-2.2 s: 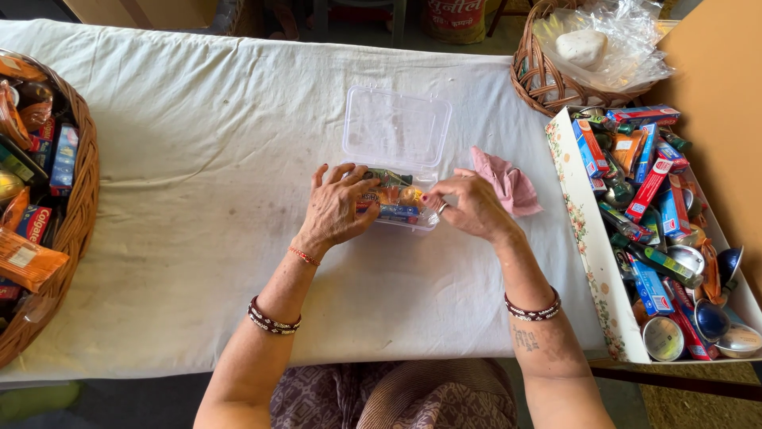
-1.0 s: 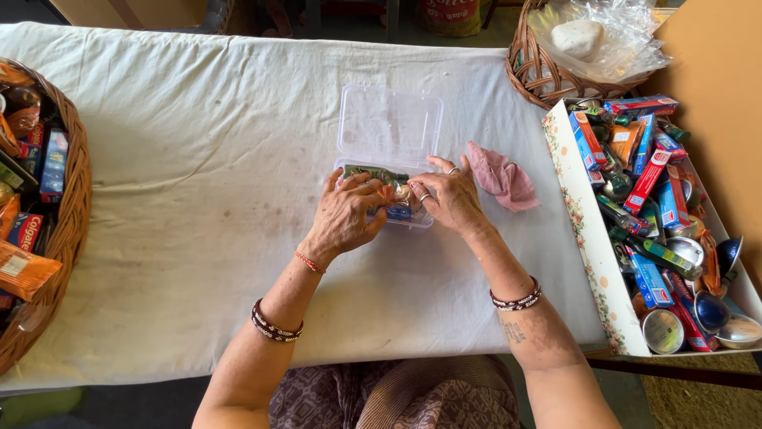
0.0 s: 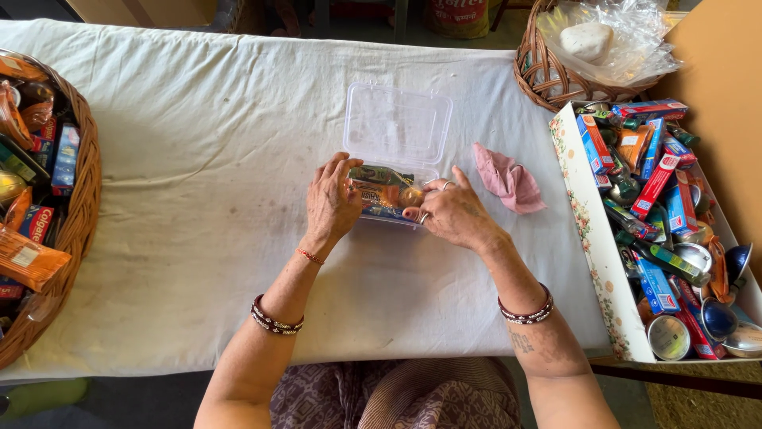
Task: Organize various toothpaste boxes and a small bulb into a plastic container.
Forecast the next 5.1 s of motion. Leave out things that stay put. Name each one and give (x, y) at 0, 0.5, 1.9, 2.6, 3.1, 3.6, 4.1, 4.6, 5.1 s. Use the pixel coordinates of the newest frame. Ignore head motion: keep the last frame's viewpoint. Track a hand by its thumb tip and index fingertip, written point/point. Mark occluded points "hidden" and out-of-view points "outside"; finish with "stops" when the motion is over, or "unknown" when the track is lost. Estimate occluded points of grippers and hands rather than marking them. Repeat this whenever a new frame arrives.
pink cloth: (510, 180) (510, 180) (510, 180) (510, 180) (510, 180) (510, 180) (510, 180) (510, 180) (525, 188)
left hand: (351, 194)/(356, 162) (358, 194)/(360, 167) (355, 168)/(330, 138) (351, 166)/(328, 133) (322, 150)/(342, 149) (350, 186)/(355, 159) (352, 179)/(348, 155) (345, 165)/(341, 149) (364, 167)/(351, 148)
right hand: (406, 219)/(413, 217) (411, 216)/(424, 213) (427, 173)/(428, 174) (413, 187)/(417, 184) (491, 145)/(480, 128) (418, 184)/(417, 162) (424, 177)/(437, 163) (423, 176)/(430, 148) (460, 159)/(471, 146)

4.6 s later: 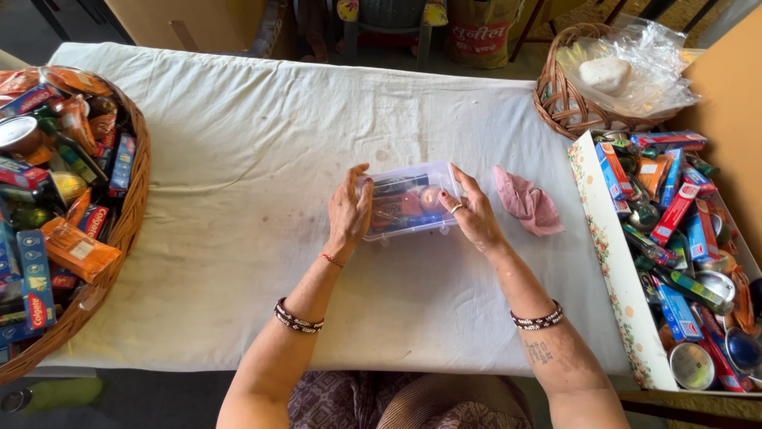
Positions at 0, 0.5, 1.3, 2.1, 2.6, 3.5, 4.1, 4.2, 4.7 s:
clear plastic container with hinged lid: (408, 200) (418, 192) (424, 202) (429, 201) (443, 198) (438, 198) (430, 202) (432, 200) (410, 195)
pink cloth: (527, 201) (541, 209) (430, 175) (440, 182) (410, 196) (384, 197) (449, 167) (458, 168) (443, 170)
left hand: (368, 182)/(365, 167) (386, 184)/(375, 167) (415, 214)/(392, 175) (419, 213)/(392, 174) (418, 211)/(396, 172) (414, 211)/(395, 171) (415, 213)/(392, 174) (415, 213)/(393, 173) (385, 185)/(373, 162)
right hand: (442, 195)/(449, 169) (478, 180)/(489, 168) (425, 189)/(427, 160) (431, 194)/(427, 172) (413, 216)/(407, 185) (395, 208)/(384, 186) (460, 170)/(462, 151) (469, 169)/(466, 154) (459, 172)/(453, 156)

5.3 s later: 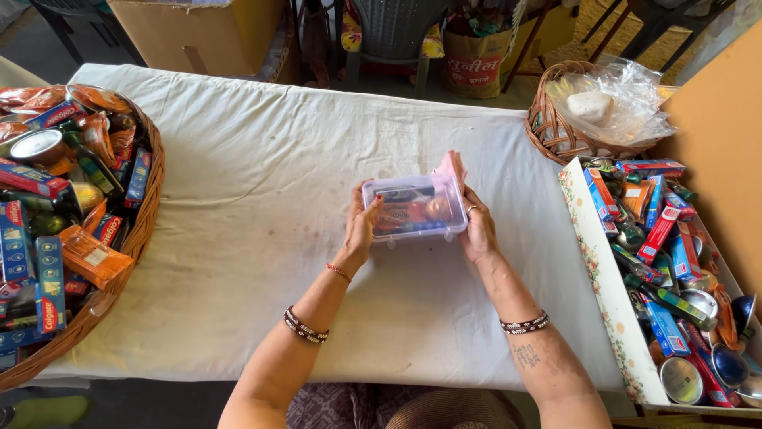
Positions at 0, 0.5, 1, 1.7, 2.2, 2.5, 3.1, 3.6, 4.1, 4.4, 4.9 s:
clear plastic container with hinged lid: (413, 207) (412, 204) (414, 207) (428, 232) (394, 195) (427, 222) (406, 208) (436, 243) (394, 199) (413, 209) (428, 221)
pink cloth: (452, 173) (464, 194) (470, 193) (472, 188) (444, 199) (471, 186) (463, 193) (472, 186) (441, 205) (460, 194) (482, 185)
left hand: (381, 197)/(375, 180) (377, 195)/(369, 179) (381, 198)/(374, 180) (420, 237)/(397, 195) (384, 200)/(345, 178) (382, 199)/(370, 174) (369, 196)/(369, 189) (421, 235)/(407, 200) (382, 202)/(345, 176) (374, 193)/(356, 178) (409, 216)/(398, 196)
right hand: (460, 192)/(450, 175) (469, 189)/(460, 174) (469, 192)/(446, 189) (476, 193)/(448, 188) (430, 212)/(422, 204) (464, 197)/(454, 193) (461, 193)/(450, 176) (480, 190)/(447, 190) (434, 205)/(417, 194) (456, 196)/(446, 182) (478, 191)/(473, 187)

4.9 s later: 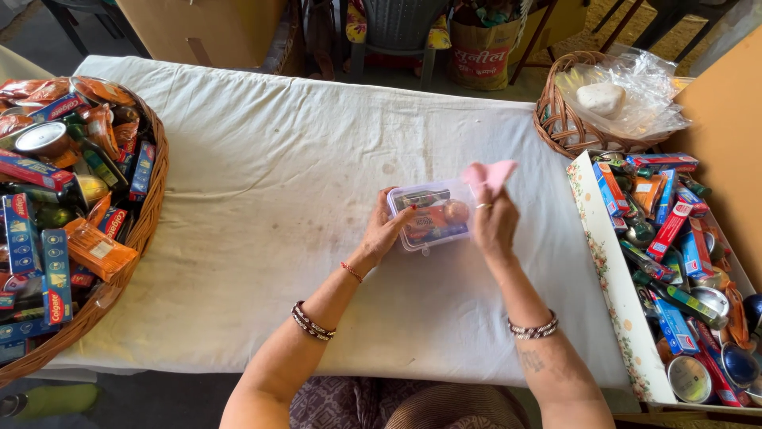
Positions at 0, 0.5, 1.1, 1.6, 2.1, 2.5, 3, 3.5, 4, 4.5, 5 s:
clear plastic container with hinged lid: (433, 214) (437, 215) (443, 209) (435, 211) (432, 210) (441, 210) (433, 209) (420, 192) (427, 202) stops
pink cloth: (489, 178) (433, 195) (405, 202) (456, 183) (456, 180) (422, 195) (468, 177) (471, 202) (440, 192) (469, 176) (444, 183)
left hand: (414, 209)/(403, 188) (413, 208)/(404, 191) (414, 205)/(403, 188) (416, 206)/(402, 189) (415, 204)/(402, 187) (415, 208)/(403, 189) (412, 204)/(401, 187) (389, 190)/(366, 166) (413, 215)/(384, 174) stops
right hand: (485, 184)/(480, 180) (426, 205)/(426, 176) (404, 226)/(399, 192) (452, 195)/(459, 167) (453, 190)/(458, 164) (416, 220)/(417, 183) (472, 186)/(469, 167) (479, 179)/(465, 163) (433, 201)/(442, 176) (465, 188)/(478, 165) (436, 201)/(449, 171)

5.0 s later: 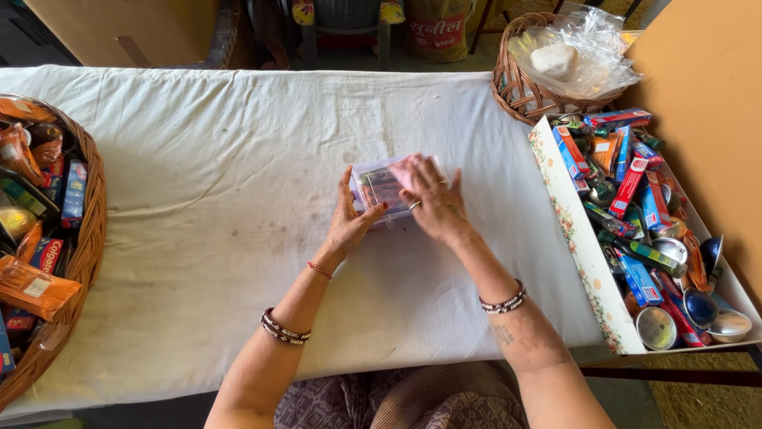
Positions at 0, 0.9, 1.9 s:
clear plastic container with hinged lid: (393, 188) (376, 171) (377, 172)
pink cloth: (406, 172) (432, 192) (425, 207)
left hand: (384, 207)/(347, 166) (345, 185)/(319, 161) (348, 186)/(317, 155)
right hand: (400, 191)/(409, 158) (446, 157)/(426, 144) (426, 176)/(418, 166)

